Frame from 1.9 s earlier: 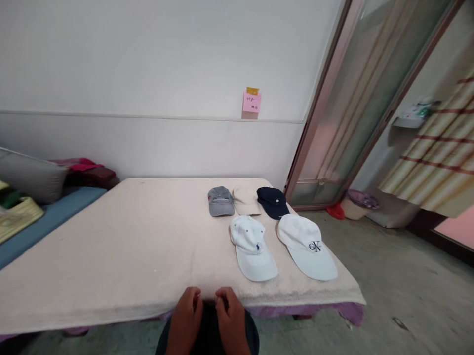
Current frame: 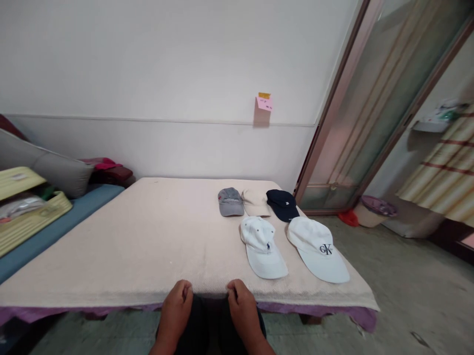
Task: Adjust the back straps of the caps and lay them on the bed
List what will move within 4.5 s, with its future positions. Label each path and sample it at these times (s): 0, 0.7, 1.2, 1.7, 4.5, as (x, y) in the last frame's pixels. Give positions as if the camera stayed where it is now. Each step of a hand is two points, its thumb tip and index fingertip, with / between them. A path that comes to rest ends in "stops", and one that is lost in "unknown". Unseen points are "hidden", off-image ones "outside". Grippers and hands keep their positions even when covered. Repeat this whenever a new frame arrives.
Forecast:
left hand: (190, 286)/(193, 292) (188, 287)/(189, 293) (189, 287)/(190, 292) (194, 287)/(196, 292) (178, 239)/(176, 232)
right hand: (233, 290)/(228, 292) (233, 291)/(228, 291) (235, 293)/(228, 291) (234, 293)/(227, 291) (244, 238)/(250, 204)

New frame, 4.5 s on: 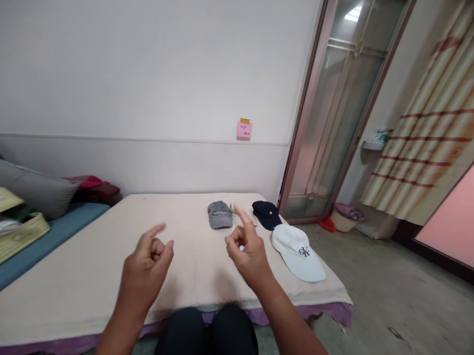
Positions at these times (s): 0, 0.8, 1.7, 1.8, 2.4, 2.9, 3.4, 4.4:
white cap with small dark polo logo: (249, 253) (249, 253) (249, 253) (249, 253) (241, 260) (241, 264) (242, 262) (211, 304)
left hand: (175, 245)/(172, 240) (203, 315)/(198, 330) (199, 312)/(196, 329) (199, 312)/(196, 329) (199, 312)/(195, 329) (199, 314)/(194, 331) (200, 314)/(194, 331) (172, 278)/(178, 270)
right hand: (230, 239)/(233, 211) (223, 315)/(220, 310) (267, 287)/(268, 288) (266, 280)/(265, 281) (253, 287)/(259, 292) (255, 293)/(261, 299) (257, 292)/(263, 299) unknown

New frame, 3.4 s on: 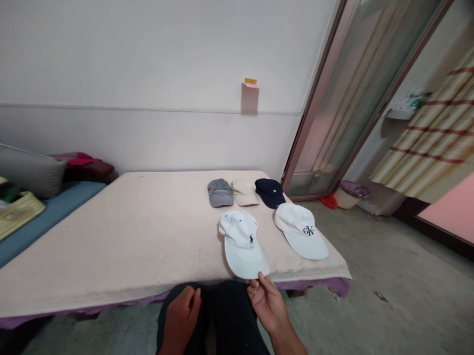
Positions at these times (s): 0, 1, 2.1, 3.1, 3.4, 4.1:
white cap with small dark polo logo: (243, 243) (207, 296) hidden (196, 345) stops
left hand: (199, 292)/(194, 307) (159, 270)/(168, 259) unknown

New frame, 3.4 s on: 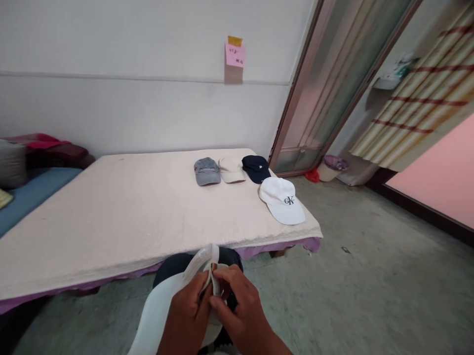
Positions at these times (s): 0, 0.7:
right hand: (216, 298)/(213, 281) (222, 292)/(216, 291)

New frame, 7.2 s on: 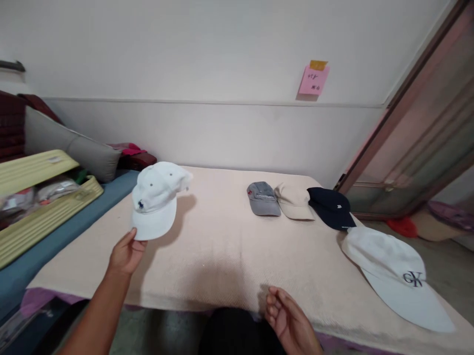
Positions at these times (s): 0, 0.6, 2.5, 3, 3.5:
white cap with small dark polo logo: (157, 198) (152, 226) (195, 237) stops
white cap with black CK logo: (395, 274) (395, 274) (395, 274) (395, 274) (383, 276)
left hand: (139, 230)/(140, 220) (127, 252)/(129, 246) unknown
right hand: (277, 291)/(271, 291) (258, 293)/(252, 297) (391, 335)/(384, 331) (436, 314)/(419, 306) (411, 330)/(414, 341)

